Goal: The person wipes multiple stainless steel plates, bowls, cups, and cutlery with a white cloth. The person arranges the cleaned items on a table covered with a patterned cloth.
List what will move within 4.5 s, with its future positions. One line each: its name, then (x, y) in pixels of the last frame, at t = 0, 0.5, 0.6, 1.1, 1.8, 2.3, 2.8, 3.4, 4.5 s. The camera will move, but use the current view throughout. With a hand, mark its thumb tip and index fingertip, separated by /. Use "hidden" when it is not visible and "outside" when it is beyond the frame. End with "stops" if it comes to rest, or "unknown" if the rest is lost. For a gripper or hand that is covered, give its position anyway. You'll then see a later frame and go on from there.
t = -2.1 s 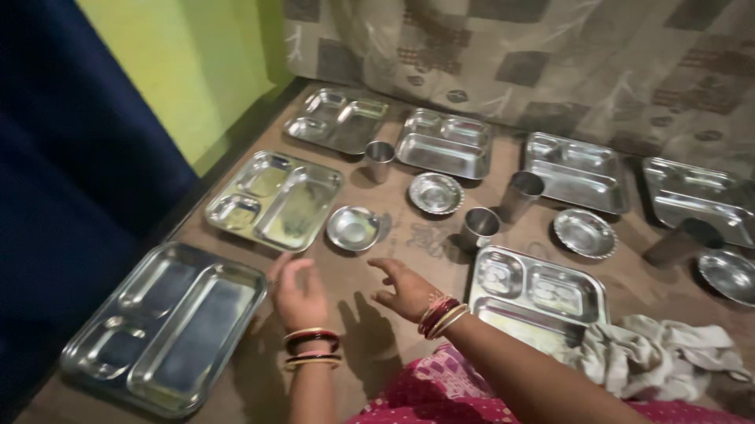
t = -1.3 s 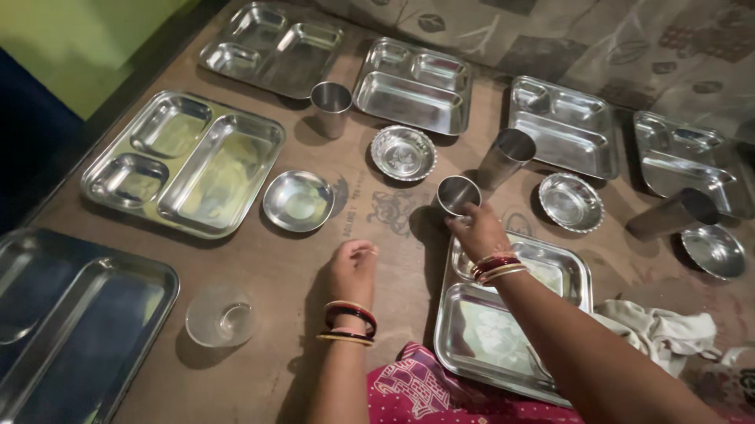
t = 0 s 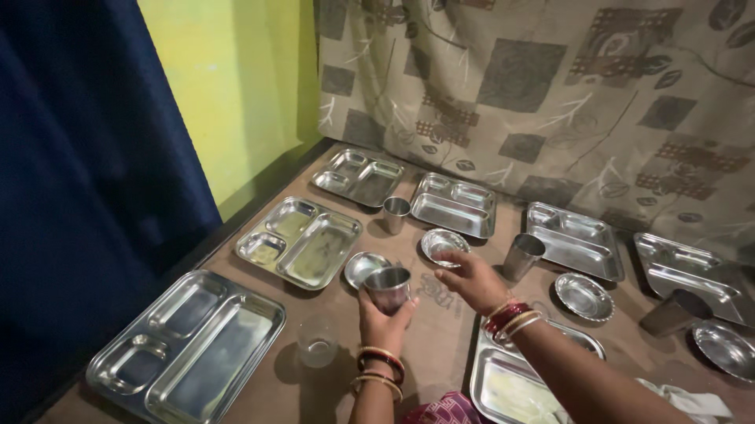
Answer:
short steel tumbler: (388, 290) (303, 204) (292, 193) (237, 183) (227, 175) (240, 222) (218, 227) (119, 272) (141, 296)
short steel tumbler: (395, 214) (395, 214) (395, 214) (372, 172) (303, 170) (309, 182) stops
steel compartment tray: (300, 241) (300, 241) (300, 241) (300, 241) (300, 241) (300, 241) (280, 257) (275, 242) (273, 247)
steel compartment tray: (186, 350) (186, 350) (186, 350) (186, 350) (186, 350) (186, 350) (186, 350) (205, 369) (153, 341)
left hand: (417, 300)/(371, 278) (333, 220)/(296, 209) (323, 208)/(284, 194) (266, 201)/(233, 188) (259, 197)/(226, 178) (271, 238)/(241, 227) (245, 239)/(219, 230) (147, 271)/(116, 272) (178, 298)/(148, 295)
right hand: (437, 274)/(434, 259) (394, 239)/(396, 226) (389, 233)/(390, 220) (364, 200)/(368, 189) (305, 201)/(303, 180) (322, 226)/(328, 203) (330, 237)/(334, 213) (228, 417)/(204, 391) (305, 307)/(288, 294)

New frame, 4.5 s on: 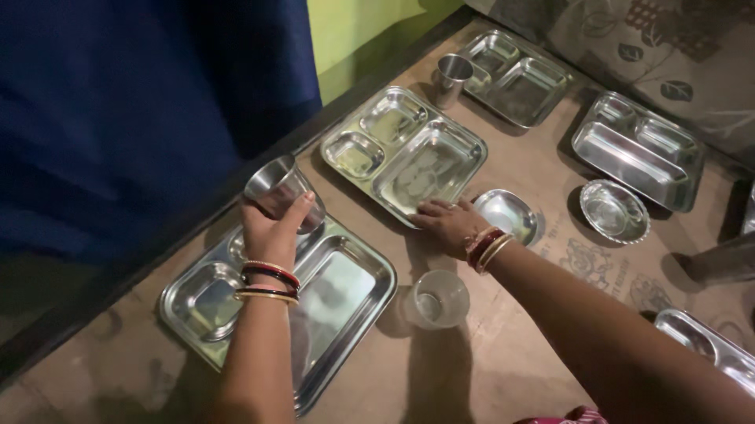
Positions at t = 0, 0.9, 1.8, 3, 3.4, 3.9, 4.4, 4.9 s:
short steel tumbler: (284, 193) (431, 189) (615, 244) (566, 134) (554, 141) (694, 163) outside outside
short steel tumbler: (451, 80) (451, 80) (451, 80) (439, 80) (455, 91) (452, 109) stops
left hand: (308, 197)/(275, 183) (458, 212)/(421, 166) (518, 250)/(494, 219) (450, 116)/(444, 97) (458, 126)/(458, 106) (559, 145)/(563, 124) outside outside
right hand: (426, 235)/(409, 216) (470, 229)/(478, 167) (618, 267)/(622, 260) (554, 149)/(562, 152) (544, 155)/(555, 156) (679, 186)/(677, 180) outside outside

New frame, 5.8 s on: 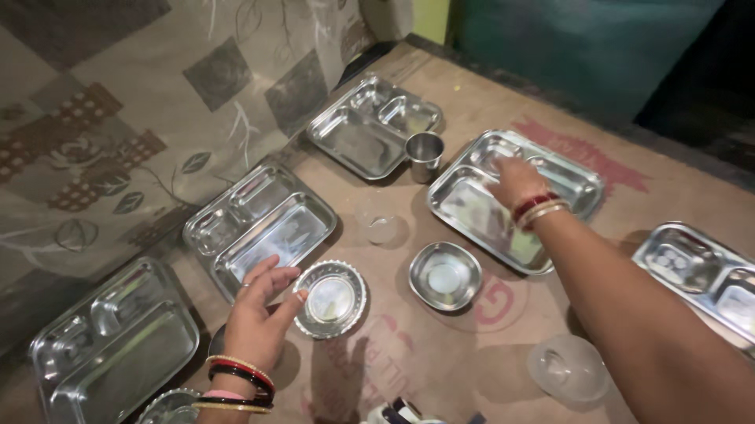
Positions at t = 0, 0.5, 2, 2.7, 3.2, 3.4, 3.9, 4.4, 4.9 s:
ribbed clear plastic cup: (318, 406) (318, 406) (318, 406) (318, 406) (318, 406) (318, 406) (318, 406) (319, 420) outside
steel compartment tray: (514, 200) (528, 212) (503, 267) stops
left hand: (303, 295)/(296, 274) (313, 328)/(304, 300) outside outside outside outside outside outside outside
right hand: (483, 186)/(493, 163) (548, 252)/(535, 225) (358, 341)/(333, 309) outside outside outside outside outside outside

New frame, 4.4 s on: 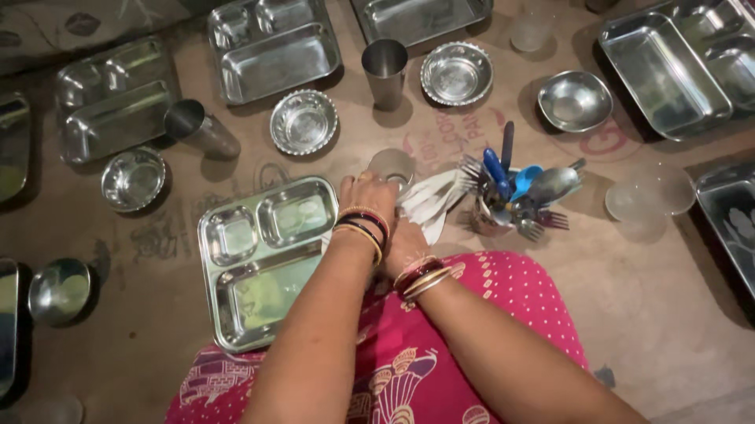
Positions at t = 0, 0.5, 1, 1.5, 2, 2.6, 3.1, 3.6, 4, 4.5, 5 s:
white cloth: (427, 203) (365, 199) (305, 273) (42, 364) (126, 360) (196, 309) (69, 383) outside outside outside (113, 398)
ribbed clear plastic cup: (390, 172) (311, 198) (308, 195) (224, 170) (232, 169) (253, 231) (165, 251) (117, 288) (152, 272) (132, 270) (189, 275)
left hand: (385, 217)/(390, 195) (274, 190)/(280, 189) (240, 213)/(264, 230) (28, 256)/(52, 279) outside/(56, 241) (222, 340)/(135, 276) outside/(44, 325) outside outside/(36, 350) outside (44, 353)/(65, 335)
right hand: (369, 245)/(375, 232) (393, 187)/(397, 166) (276, 198)/(263, 206) (89, 352)/(103, 268) (137, 270)/(110, 241) (175, 188)/(175, 175) (112, 358)/(102, 329) outside outside outside/(23, 405) (127, 362)/(106, 351)

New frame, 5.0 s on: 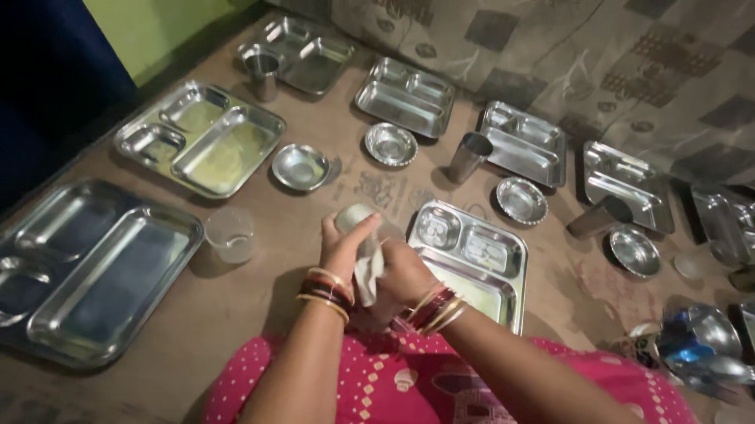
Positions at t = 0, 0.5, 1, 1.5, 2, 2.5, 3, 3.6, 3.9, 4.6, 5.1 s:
white cloth: (369, 273) (372, 268) (369, 276) (380, 269) (369, 259) (383, 261) (377, 256) (365, 260) (361, 247) (393, 281) (393, 281)
ribbed clear plastic cup: (360, 230) (367, 226) (362, 222) (363, 227) (364, 227) (373, 220) (364, 226) (351, 221) (312, 217) (378, 228) (420, 196)
left hand: (372, 214)/(352, 209) (365, 205)/(355, 204) (335, 202)/(365, 196) (344, 208)/(359, 203) (357, 203)/(357, 204) (340, 194)/(367, 195) (351, 194)/(350, 199) (345, 194)/(341, 191) (301, 189)/(290, 196) (338, 219)/(374, 218) (363, 217)/(369, 216)
right hand: (375, 258)/(363, 239) (379, 259)/(374, 251) (361, 267)/(353, 245) (380, 254)/(367, 237) (372, 264)/(367, 249) (373, 255)/(367, 240) (371, 246)/(363, 239) (371, 263)/(369, 249) (373, 291)/(362, 266) (385, 283)/(406, 200) (415, 231)/(452, 171)

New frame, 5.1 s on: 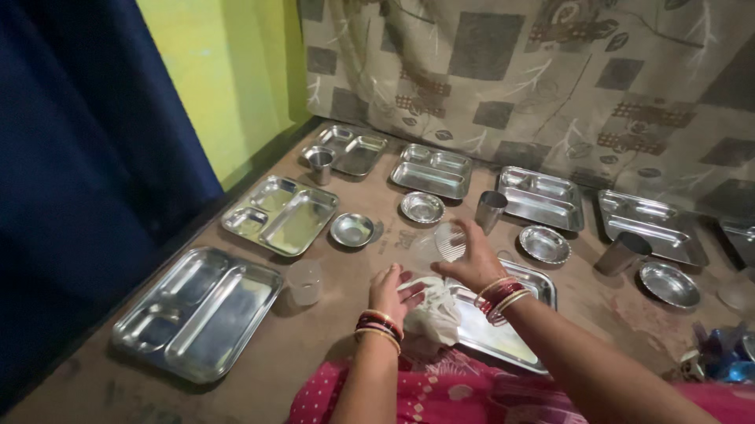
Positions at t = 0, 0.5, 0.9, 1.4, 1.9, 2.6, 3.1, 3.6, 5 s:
ribbed clear plastic cup: (439, 246) (426, 222) (383, 204) (372, 198) stops
left hand: (393, 266)/(399, 267) (371, 252)/(373, 253) (382, 238)/(362, 233) (380, 241)/(351, 239) (380, 248)/(353, 251) (391, 256)/(358, 247) (316, 284)/(303, 277) (323, 319)/(315, 303) (519, 332)/(508, 312)
right hand: (434, 268)/(455, 220) (409, 226)/(428, 191) (363, 202)/(376, 171) (358, 200)/(366, 166) (396, 234)/(402, 209) (400, 255)/(401, 232) (402, 267)/(403, 245) (424, 293)/(423, 269) (624, 351)/(628, 336)

